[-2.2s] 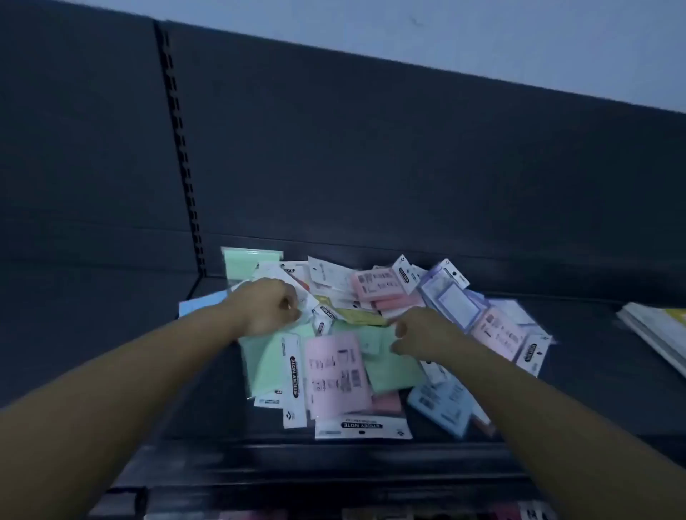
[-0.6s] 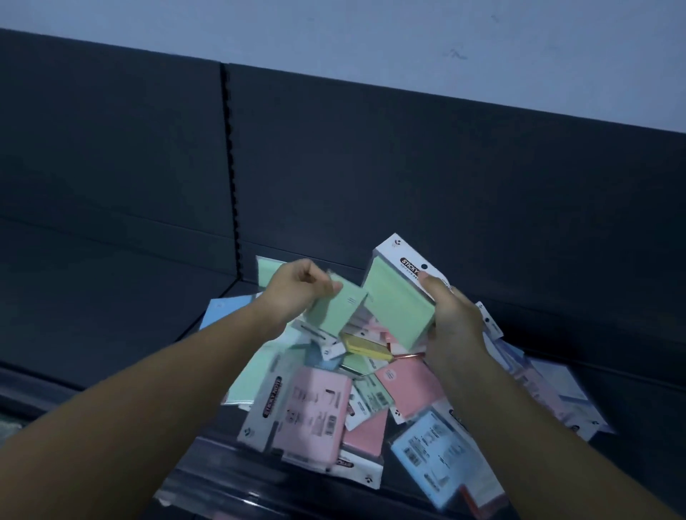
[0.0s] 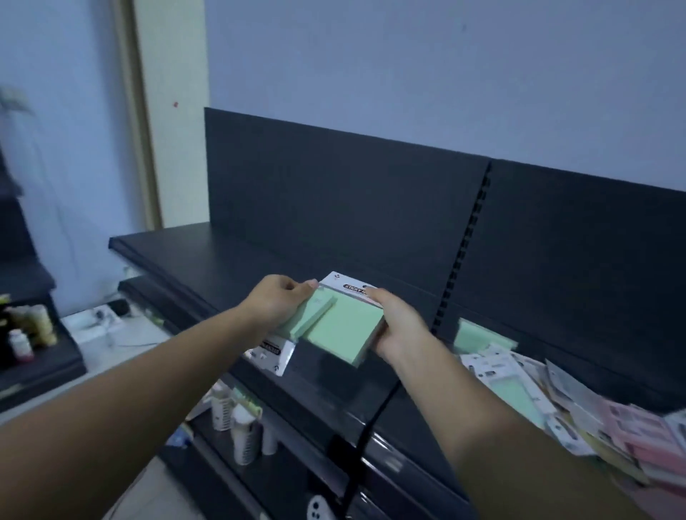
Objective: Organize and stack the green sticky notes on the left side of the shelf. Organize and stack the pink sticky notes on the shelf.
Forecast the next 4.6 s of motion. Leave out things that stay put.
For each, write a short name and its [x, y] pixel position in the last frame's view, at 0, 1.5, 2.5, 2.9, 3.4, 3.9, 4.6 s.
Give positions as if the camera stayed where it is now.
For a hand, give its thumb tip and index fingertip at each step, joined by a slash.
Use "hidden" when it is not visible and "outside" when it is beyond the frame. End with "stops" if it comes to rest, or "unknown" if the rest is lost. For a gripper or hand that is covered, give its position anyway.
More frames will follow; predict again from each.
green sticky note pack: [303, 318] [171, 232] [203, 230] [188, 223] hidden hidden hidden
green sticky note pack: [346, 324] [195, 242] [207, 233] stops
left hand: [316, 275]/[310, 299] [171, 221]/[168, 223] [200, 226]/[198, 221] [207, 223]/[203, 215] [282, 269]/[289, 272] [377, 400]/[366, 396] [520, 453]/[553, 468]
right hand: [356, 292]/[355, 293] [199, 238]/[196, 231] [197, 226]/[202, 221] [201, 229]/[200, 226] [283, 298]/[276, 294] [365, 486]/[360, 479] outside

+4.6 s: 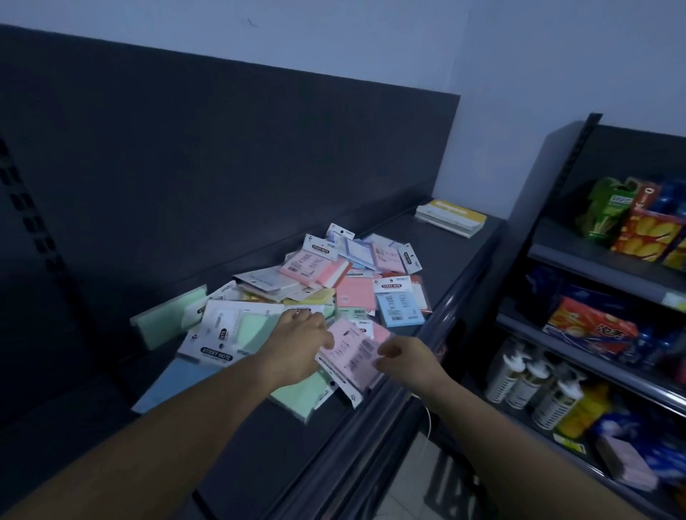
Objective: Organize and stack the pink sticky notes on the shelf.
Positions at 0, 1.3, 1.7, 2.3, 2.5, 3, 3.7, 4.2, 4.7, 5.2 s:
pink sticky note pack: [352, 354] [301, 262] [285, 288] [295, 305] [299, 317] [164, 488] hidden hidden hidden hidden
pink sticky note pack: [355, 293] [351, 292] [355, 292] [358, 294] [341, 289] [218, 418] hidden hidden hidden hidden
left hand: [321, 353]/[336, 336] [284, 254]/[284, 248] [270, 278]/[266, 272] [272, 294]/[271, 291] [256, 304]/[273, 307] [76, 492]/[114, 478] unknown
right hand: [374, 358]/[375, 348] [351, 301]/[355, 277] [368, 275]/[373, 259] [363, 285]/[359, 278] [348, 273]/[342, 265] [206, 393]/[197, 392] unknown

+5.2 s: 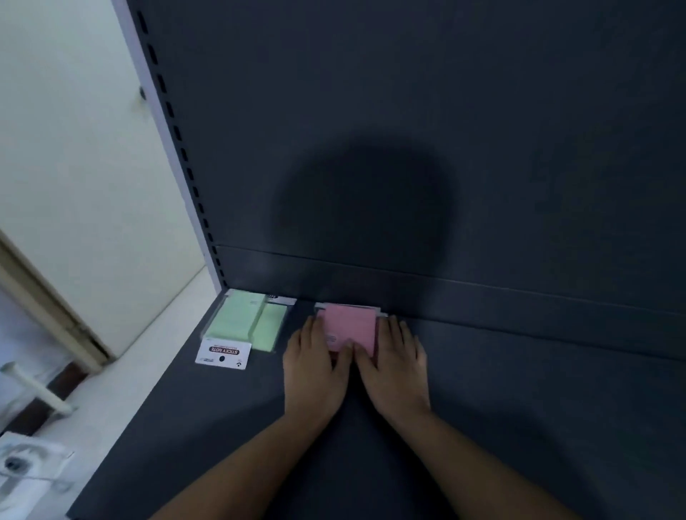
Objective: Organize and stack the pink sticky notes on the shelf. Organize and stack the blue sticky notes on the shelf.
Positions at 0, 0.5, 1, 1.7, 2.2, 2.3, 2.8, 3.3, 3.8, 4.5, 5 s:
left hand: [344, 335]/[315, 304] [449, 355]/[448, 330] outside outside outside outside outside outside outside outside outside
right hand: [357, 337]/[382, 305] [461, 387]/[477, 349] outside unknown

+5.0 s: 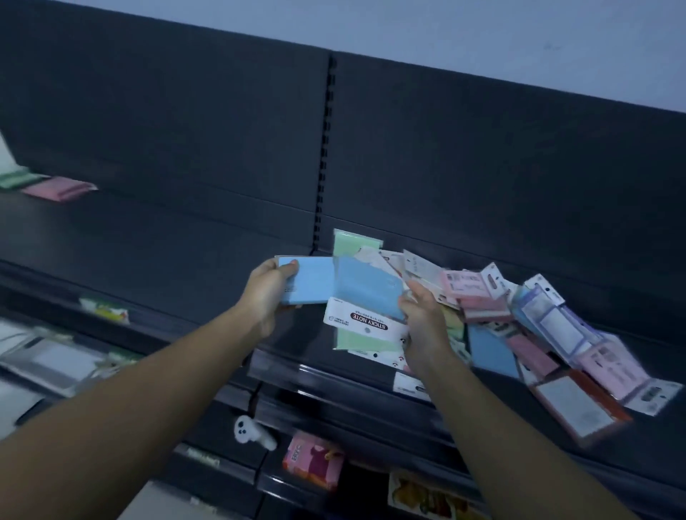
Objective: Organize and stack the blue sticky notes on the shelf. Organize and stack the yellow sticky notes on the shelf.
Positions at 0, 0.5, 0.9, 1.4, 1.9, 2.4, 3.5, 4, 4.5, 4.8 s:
blue sticky note pack: [308, 280] [79, 252] outside [35, 210] [89, 202] [119, 212] [114, 208] stops
blue sticky note pack: [369, 292] [171, 260] [81, 246] [94, 202] [111, 194] [131, 210] stops
left hand: [296, 261]/[299, 262] [42, 227]/[45, 228] outside outside/[6, 191] [61, 180]/[66, 182] [93, 197]/[98, 189] [166, 248]/[165, 240] [280, 328]/[285, 332] [367, 300]/[382, 295] [391, 283]/[402, 278]
right hand: [398, 299]/[402, 278] [181, 252]/[184, 243] [81, 242]/[89, 239] [78, 206]/[83, 202] [93, 186]/[86, 191] [107, 201]/[127, 195] [179, 257]/[177, 253] [291, 383]/[287, 374] [397, 353]/[412, 345] [432, 321]/[442, 310]

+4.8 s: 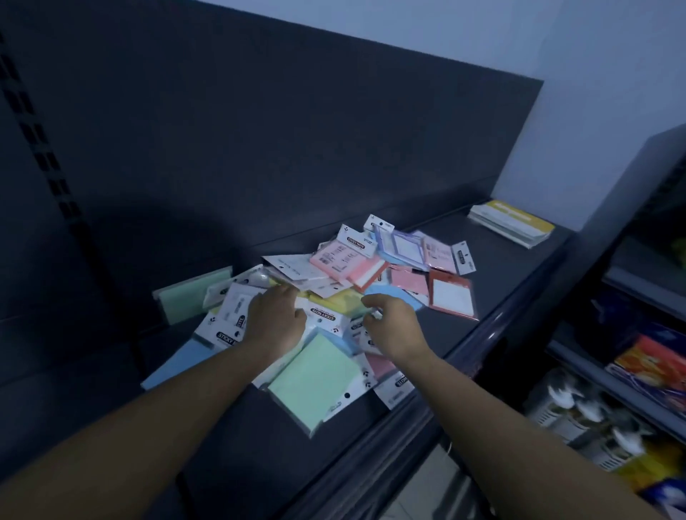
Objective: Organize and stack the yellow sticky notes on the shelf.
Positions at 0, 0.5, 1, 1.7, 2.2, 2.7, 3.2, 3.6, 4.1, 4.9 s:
yellow sticky note pack: hidden hidden [306, 310] [311, 317] [254, 297] outside hidden outside outside outside
yellow sticky note pack: [341, 301] [334, 303] [350, 274] [338, 284] [295, 266] outside outside outside outside outside
left hand: [296, 304]/[295, 290] [315, 285]/[295, 259] [282, 281]/[271, 270] [321, 322]/[284, 294] [237, 278]/[232, 276] outside unknown
right hand: [372, 314]/[365, 296] [355, 308]/[327, 288] [357, 269]/[345, 250] [345, 279]/[335, 267] [308, 261]/[318, 260] outside unknown

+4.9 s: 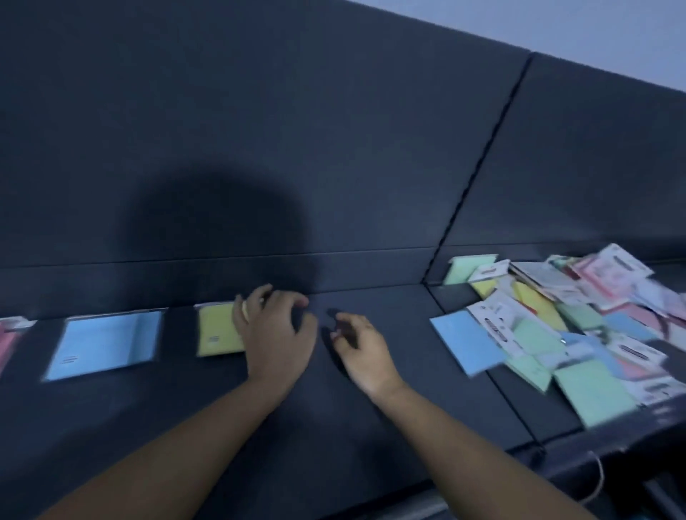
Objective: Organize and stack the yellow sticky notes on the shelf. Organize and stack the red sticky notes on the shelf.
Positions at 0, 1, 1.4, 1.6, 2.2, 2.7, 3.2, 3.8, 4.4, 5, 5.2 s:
red and white sticky note pack: [541, 274] [541, 274] [541, 274] [549, 278] [534, 272] [558, 258] [483, 270] [403, 384] [344, 360] [328, 332] [327, 335]
red and white sticky note pack: hidden hidden hidden hidden [567, 269] [606, 239] [566, 268] [457, 349] [402, 349] [367, 329] [359, 326]
left hand: [303, 315]/[303, 306] [600, 341]/[601, 339] [554, 291]/[553, 273] [555, 290]/[550, 275] [551, 288]/[538, 279] [567, 244]/[562, 247] [500, 272]/[483, 277] [410, 395]/[402, 408] [371, 386]/[343, 355] [327, 361]/[329, 318] [321, 362]/[330, 321]
right hand: [332, 333]/[333, 315] outside/[679, 366] [650, 325]/[638, 315] [620, 306]/[609, 295] [568, 299]/[558, 284] [624, 239]/[614, 230] [579, 253]/[577, 254] [471, 338]/[457, 327] [414, 354]/[409, 327] [360, 362]/[369, 302] [353, 356]/[361, 309]

